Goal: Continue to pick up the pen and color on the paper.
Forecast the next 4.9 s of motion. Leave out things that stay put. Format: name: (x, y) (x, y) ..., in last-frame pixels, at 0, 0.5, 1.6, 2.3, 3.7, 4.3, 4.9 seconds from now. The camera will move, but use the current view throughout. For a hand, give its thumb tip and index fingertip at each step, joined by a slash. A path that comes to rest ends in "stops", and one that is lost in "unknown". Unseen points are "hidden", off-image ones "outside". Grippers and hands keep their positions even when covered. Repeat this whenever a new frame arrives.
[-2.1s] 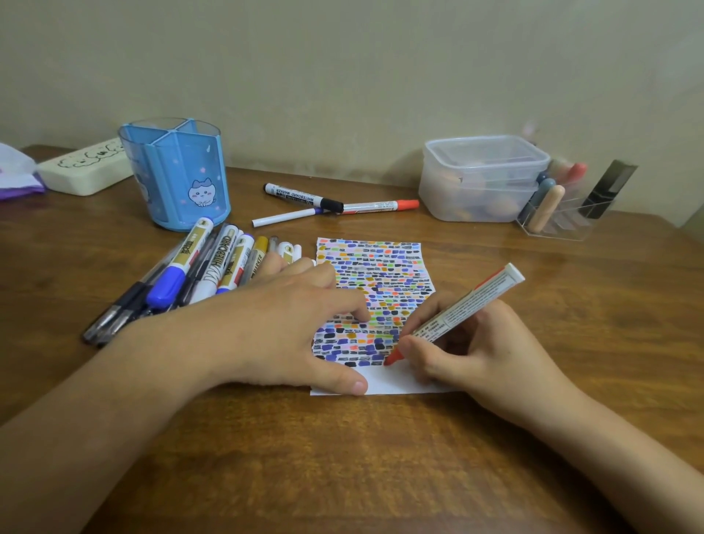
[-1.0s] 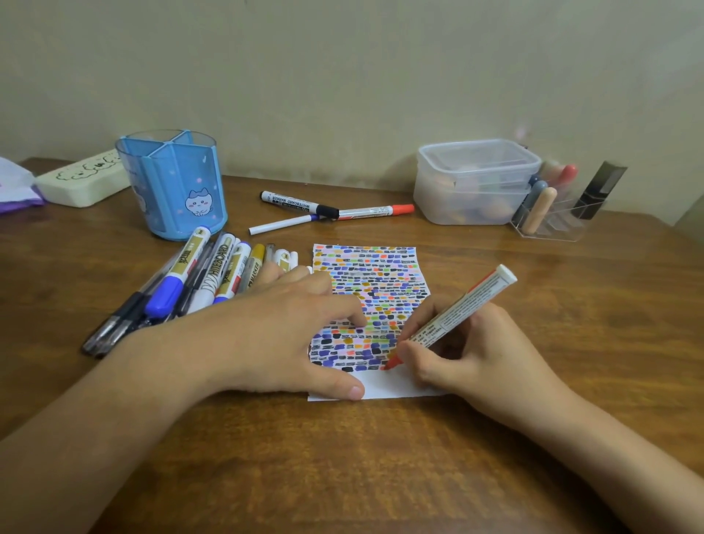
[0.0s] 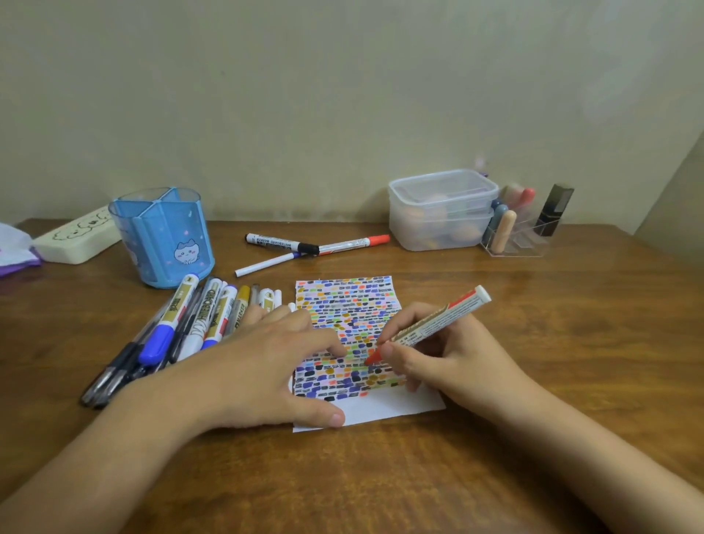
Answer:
red whiteboard marker: (431, 324) (428, 317) (384, 327) (381, 342) (193, 322) (199, 309) (199, 309)
left hand: (352, 411)/(354, 347) (330, 331)/(358, 303) (361, 339)/(385, 316) (376, 338)/(370, 343) (228, 300)/(230, 298) (232, 299)/(238, 281) (309, 326)/(322, 304)
right hand: (380, 349)/(385, 347) (392, 327)/(393, 322) (383, 325)/(390, 321) (377, 340)/(390, 348) (374, 348)/(367, 344) (376, 348)/(369, 351) (373, 325)/(363, 321)

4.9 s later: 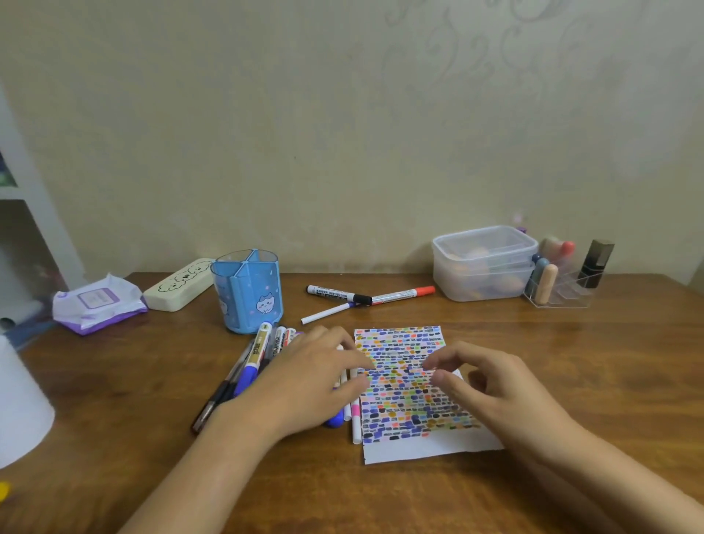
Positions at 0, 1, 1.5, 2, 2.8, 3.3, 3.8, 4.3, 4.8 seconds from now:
red whiteboard marker: (401, 295) (406, 311) (456, 329) (442, 358) (465, 391) (490, 375) (488, 384) stops
left hand: (374, 372)/(383, 352) (376, 394)/(377, 372) (383, 394)/(385, 373) (429, 390)/(431, 352) (450, 396)/(452, 415) (420, 433)/(418, 373) (415, 455)/(415, 390) stops
right hand: (432, 373)/(423, 369) (409, 308)/(407, 304) (445, 310)/(442, 313) (445, 357)/(431, 350) (436, 376)/(451, 412) (474, 367)/(447, 385) (443, 417)/(447, 412) stops

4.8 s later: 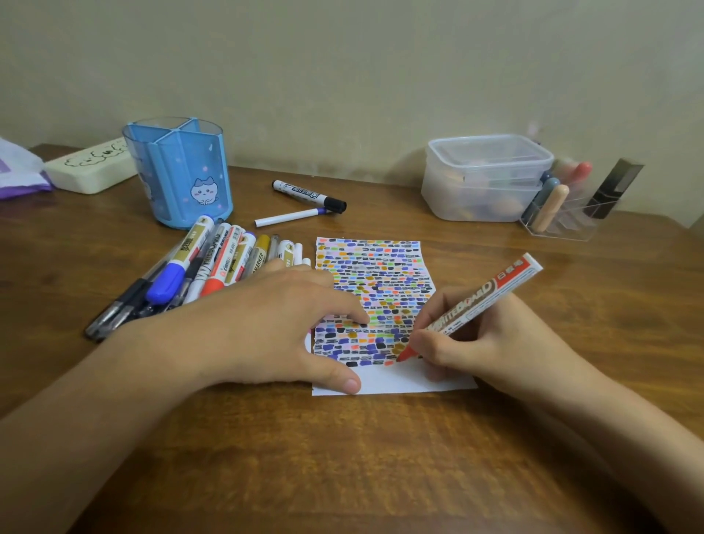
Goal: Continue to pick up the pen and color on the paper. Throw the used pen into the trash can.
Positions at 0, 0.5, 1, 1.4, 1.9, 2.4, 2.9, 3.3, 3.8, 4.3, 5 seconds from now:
red whiteboard marker: (471, 307) (473, 307) (468, 310) (473, 306) (481, 296) (485, 283) (441, 288) (444, 287) (416, 287) (408, 276) hidden
left hand: (372, 382)/(379, 312) (372, 382)/(382, 314) (371, 382)/(381, 315) (372, 380)/(382, 313) (372, 384)/(389, 310) (362, 297)/(403, 252) (371, 312)/(406, 255) (408, 297)/(419, 290) (381, 306)/(421, 247) (415, 278)/(387, 293) unknown
right hand: (411, 341)/(419, 341) (413, 344)/(423, 344) (408, 343)/(419, 344) (412, 348)/(422, 343) (409, 328)/(426, 322) (437, 281)/(433, 280) (430, 288)/(425, 287) (433, 284)/(434, 277) (450, 280)/(428, 286) (419, 273)/(408, 290) unknown

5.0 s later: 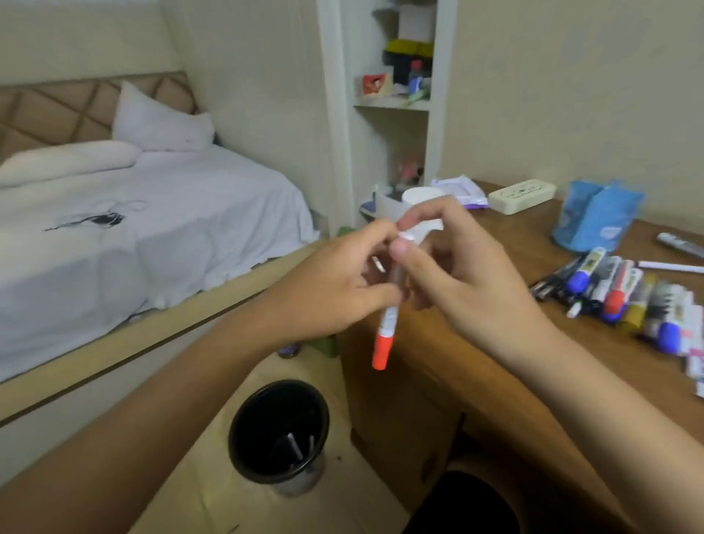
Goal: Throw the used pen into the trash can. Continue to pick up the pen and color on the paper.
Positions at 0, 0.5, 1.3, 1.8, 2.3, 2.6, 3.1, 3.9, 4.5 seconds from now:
red whiteboard marker: (391, 308) (258, 389) hidden hidden hidden hidden hidden hidden hidden
black whiteboard marker: (682, 244) (682, 244) (682, 244) (682, 244) (700, 269) outside outside outside outside
left hand: (403, 290)/(408, 267) (270, 383)/(264, 373) (463, 258)/(458, 262) outside outside outside outside outside outside
right hand: (394, 239)/(403, 232) (288, 323)/(285, 323) (564, 278)/(576, 294) outside outside outside outside outside outside

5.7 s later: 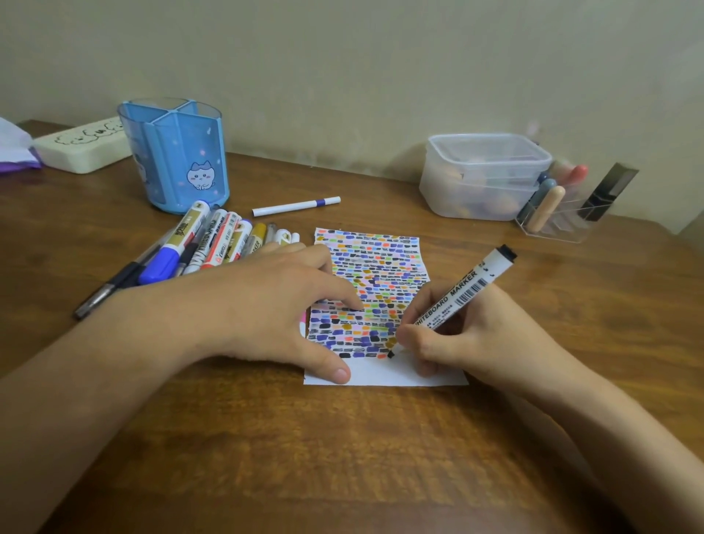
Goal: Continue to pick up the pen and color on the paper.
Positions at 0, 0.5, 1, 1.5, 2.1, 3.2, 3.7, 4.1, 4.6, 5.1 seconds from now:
black whiteboard marker: (455, 299) (455, 298) (456, 299) (457, 297) (458, 296) (458, 296) (482, 276) (485, 270) (481, 263) (456, 267)
left hand: (359, 375)/(374, 302) (358, 374)/(375, 303) (360, 374)/(375, 303) (359, 375)/(375, 304) (358, 375)/(374, 304) (358, 375)/(376, 302) (361, 373)/(379, 295) (304, 260)/(384, 229) (319, 269)/(386, 219) (341, 275)/(361, 266)
right hand: (399, 334)/(408, 334) (397, 336)/(411, 336) (396, 333)/(410, 336) (399, 333)/(416, 336) (400, 332)/(418, 336) (396, 330)/(419, 336) (415, 298)/(430, 309) (420, 284)/(435, 286) (440, 254)/(443, 267) (447, 256)/(433, 263)

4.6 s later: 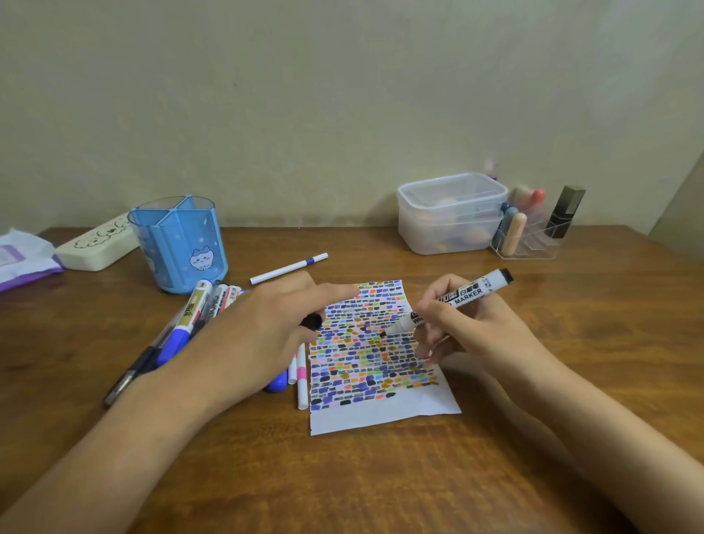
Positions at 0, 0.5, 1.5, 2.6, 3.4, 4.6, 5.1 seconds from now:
black whiteboard marker: (449, 302) (426, 310) (395, 322) (304, 302) hidden (264, 297) (264, 297)
thin white pen with blue band: (289, 269) (289, 269) (289, 269) (289, 269) (289, 269) (330, 241) (449, 295)
left hand: (311, 327)/(362, 277) (331, 330)/(346, 320) (349, 340)/(356, 329) (318, 303)/(331, 276) (298, 306)/(299, 296) (325, 341)/(335, 314) (352, 340)/(362, 326)
right hand: (411, 300)/(418, 310) (414, 304)/(407, 309) (397, 333)/(384, 315) (407, 304)/(399, 292) (406, 306)/(394, 308) (337, 254)/(334, 258) (425, 308)/(424, 316)

